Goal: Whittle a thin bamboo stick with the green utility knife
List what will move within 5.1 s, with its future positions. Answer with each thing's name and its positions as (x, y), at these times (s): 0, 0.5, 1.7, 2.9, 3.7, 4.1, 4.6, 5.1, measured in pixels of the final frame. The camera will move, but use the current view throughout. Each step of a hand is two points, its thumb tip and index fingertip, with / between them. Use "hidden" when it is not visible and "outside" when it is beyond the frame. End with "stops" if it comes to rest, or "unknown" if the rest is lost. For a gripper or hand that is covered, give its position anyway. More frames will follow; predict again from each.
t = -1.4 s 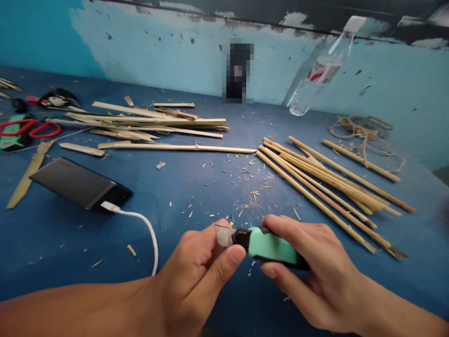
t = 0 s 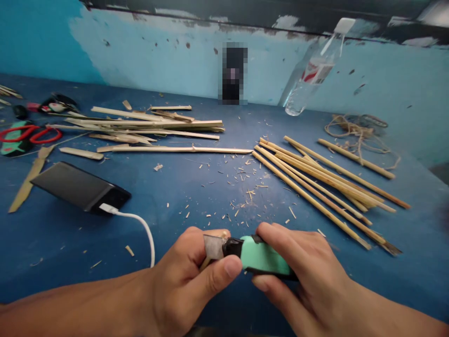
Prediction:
green and black utility knife: (261, 256) (267, 238) (258, 255) (266, 247) (265, 243) (265, 245) (263, 247) (270, 251)
thin bamboo stick with a tapered tip: (205, 265) (210, 256) hidden hidden (212, 269) (214, 256) (214, 255) (210, 272)
left hand: (242, 252)/(226, 284) (250, 258)/(209, 271) unknown
right hand: (263, 276)/(258, 250) (264, 259)/(262, 225) (253, 273)/(252, 241) (267, 266)/(262, 232) (263, 262)/(259, 234) (265, 264)/(259, 241) (260, 261)/(257, 237) (269, 268)/(264, 249)

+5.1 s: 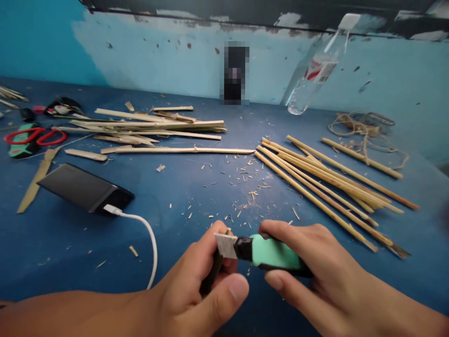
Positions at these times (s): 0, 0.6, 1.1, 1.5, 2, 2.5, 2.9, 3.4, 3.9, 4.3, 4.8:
green and black utility knife: (272, 253) (270, 247) (259, 241) (282, 218) (270, 250) (267, 255) (266, 253) (266, 263) (270, 259) (267, 251) (274, 228)
thin bamboo stick with a tapered tip: (212, 273) (215, 260) (208, 246) (227, 236) (215, 265) (215, 265) (217, 254) (216, 269) (217, 268) (219, 253) (225, 229)
left hand: (241, 273)/(235, 266) (246, 245)/(240, 266) (229, 236)/(218, 266) (238, 239)/(227, 262) (246, 261)/(253, 262) (255, 250)/(251, 283) (246, 241)/(224, 289) (230, 285)/(231, 257) (248, 254)/(252, 265) (245, 241)/(228, 274) (234, 231)/(233, 258)
right hand: (272, 270)/(267, 250) (268, 267)/(264, 250) (255, 258)/(252, 229) (271, 229)/(270, 206) (267, 272)/(263, 249) (262, 276)/(259, 250) (266, 268)/(263, 243) (264, 280)/(262, 256) (268, 276)/(266, 263) (262, 264)/(259, 238) (264, 243)/(263, 220)

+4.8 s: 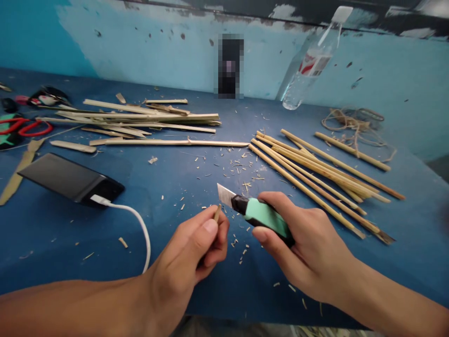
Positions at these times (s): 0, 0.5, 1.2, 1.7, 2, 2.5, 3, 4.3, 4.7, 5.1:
green and black utility knife: (265, 215) (260, 237) (250, 233) (259, 229) (252, 244) (255, 241) (280, 206) (253, 248) (259, 225) (268, 224)
thin bamboo stick with a tapered tip: (215, 217) (205, 251) (203, 235) (200, 242) (204, 257) (203, 253) (211, 217) hidden (201, 254) (200, 269)
left hand: (224, 218)/(223, 246) (233, 239)/(227, 255) (223, 224)/(214, 257) (234, 239)/(208, 264) (237, 255)/(236, 251) (243, 241)/(208, 278) (221, 213)/(220, 236) unknown
right hand: (254, 230)/(254, 209) (252, 257)/(249, 236) (241, 248)/(244, 221) (251, 243)/(248, 218) (248, 260)/(250, 244) (250, 254)/(250, 234) (265, 224)/(268, 200) (248, 271)/(255, 254) (248, 242)/(250, 215) (256, 241)/(256, 218)

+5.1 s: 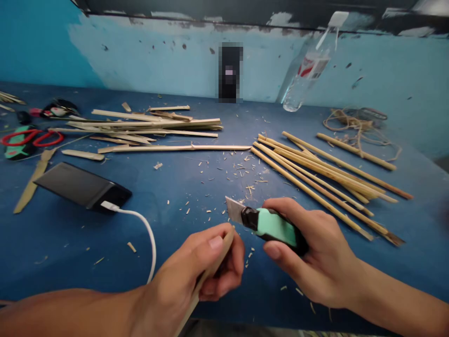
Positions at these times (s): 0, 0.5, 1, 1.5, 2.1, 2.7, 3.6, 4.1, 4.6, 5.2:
green and black utility knife: (274, 227) (268, 248) (267, 251) (283, 195) (265, 249) (262, 248) (278, 224) (278, 224) (278, 224) (281, 215)
thin bamboo stick with a tapered tip: (208, 271) (213, 269) (218, 264) (223, 267) (210, 265) (215, 254) (199, 275) (212, 271) (202, 268) (199, 275)
left hand: (229, 235)/(239, 276) (245, 273)/(234, 276) (246, 253)/(223, 275) (255, 253)/(220, 287) (258, 267)/(240, 280) (245, 247)/(244, 276) (221, 246)/(220, 267) (235, 231)/(234, 261) (224, 214)/(223, 243) (227, 222)/(224, 251)
right hand: (263, 243)/(262, 220) (262, 271)/(260, 239) (262, 279)/(258, 242) (266, 211)/(270, 194) (256, 270)/(253, 243) (255, 266)/(256, 242) unknown

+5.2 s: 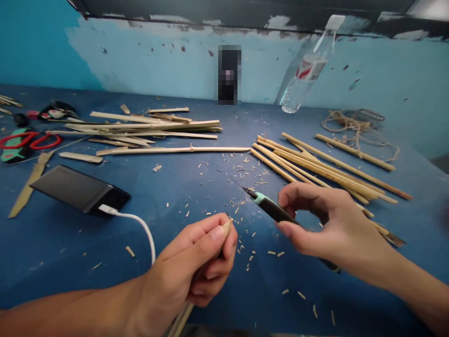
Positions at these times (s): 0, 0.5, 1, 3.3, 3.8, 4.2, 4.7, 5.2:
green and black utility knife: (282, 217) (267, 242) (259, 250) (258, 265) (260, 267) (279, 216) (272, 238) (262, 255)
thin bamboo stick with a tapered tip: (200, 281) (207, 264) (204, 264) hidden (202, 281) (197, 281) (207, 267) (204, 274)
left hand: (228, 225)/(225, 256) (252, 271)/(249, 249) (248, 251)/(234, 272) unknown
right hand: (277, 223)/(278, 213) (266, 264)/(253, 217) (263, 266)/(249, 229) (262, 285)/(248, 241) (261, 281)/(252, 244) (269, 230)/(268, 202) (267, 253)/(259, 221) (260, 271)/(246, 236)

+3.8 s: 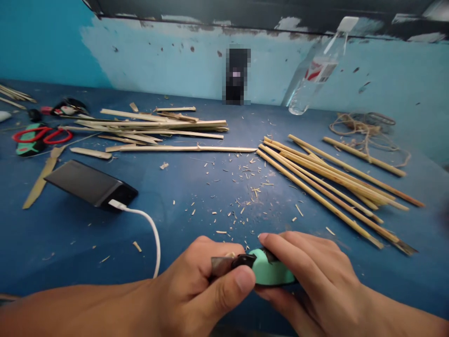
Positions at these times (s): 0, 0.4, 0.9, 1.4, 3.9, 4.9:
green and black utility knife: (269, 268) (287, 217) (280, 239) (270, 256) (329, 217) (266, 243)
thin bamboo stick with a tapered tip: (213, 278) (206, 277) (214, 265) (213, 272) hidden (213, 257)
left hand: (268, 261)/(222, 298) (257, 286)/(204, 301) (231, 229)/(225, 256) (274, 273)/(259, 282) unknown
right hand: (270, 282)/(261, 244) (276, 231)/(276, 204) (275, 254)/(267, 221) (268, 272)/(254, 236) (323, 236)/(305, 195) (275, 267)/(258, 226)

